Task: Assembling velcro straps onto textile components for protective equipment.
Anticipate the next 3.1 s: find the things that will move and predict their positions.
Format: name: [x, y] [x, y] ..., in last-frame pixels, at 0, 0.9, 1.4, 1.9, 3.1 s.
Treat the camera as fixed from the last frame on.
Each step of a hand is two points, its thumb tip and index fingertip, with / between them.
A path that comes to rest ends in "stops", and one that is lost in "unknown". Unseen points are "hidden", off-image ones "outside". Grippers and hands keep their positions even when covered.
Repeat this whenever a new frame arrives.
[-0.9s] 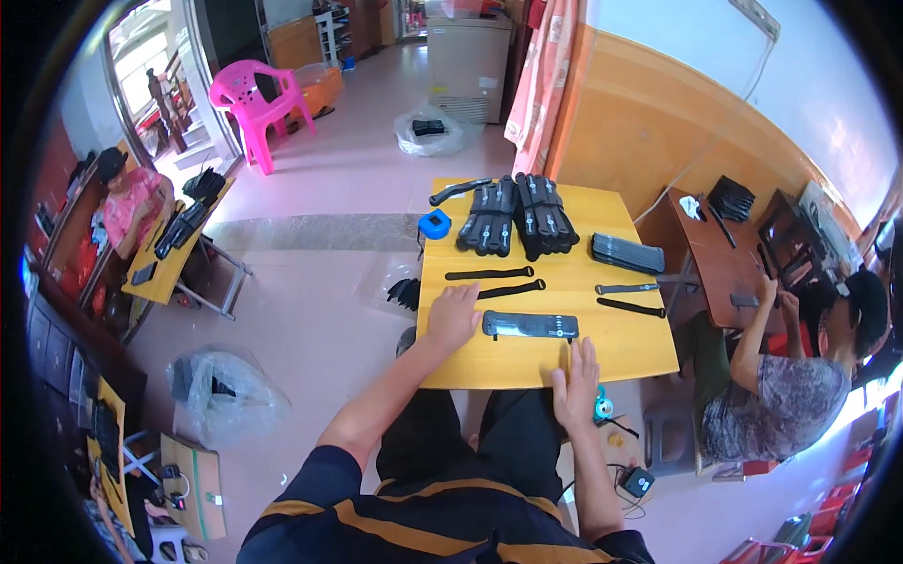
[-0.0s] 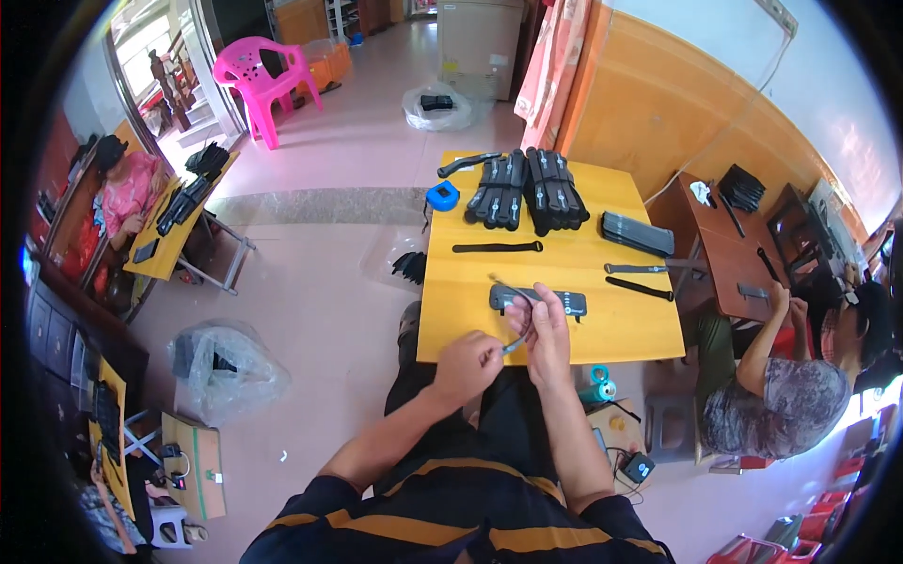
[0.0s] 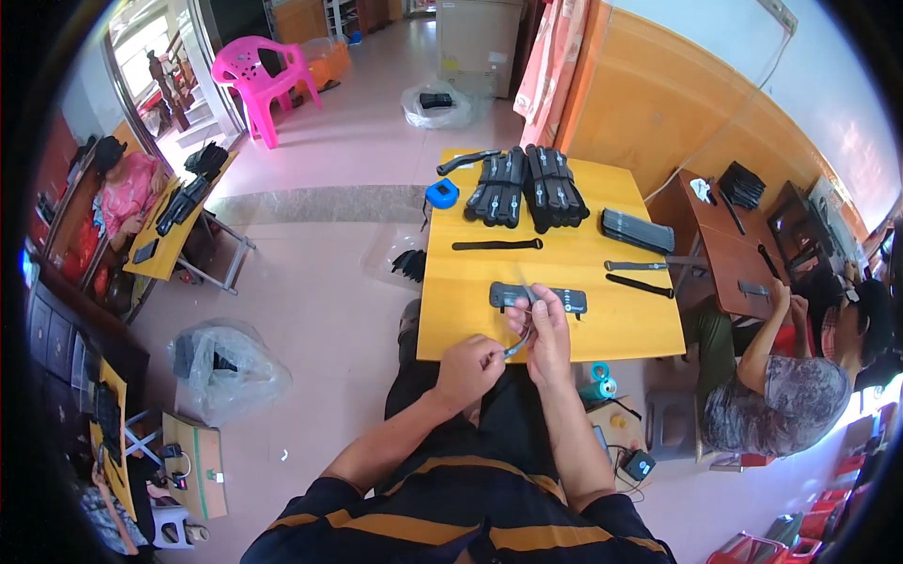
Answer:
black velcro strap with white logo: [529, 323] [516, 338] [533, 327] [536, 319] [536, 316]
left hand: [496, 352]/[497, 350] [482, 323]/[481, 323] [485, 317]/[482, 319] stops
right hand: [539, 302]/[532, 288] [549, 353]/[552, 347] [580, 332]/[582, 329] [587, 323]/[586, 322] [590, 323]/[589, 321]

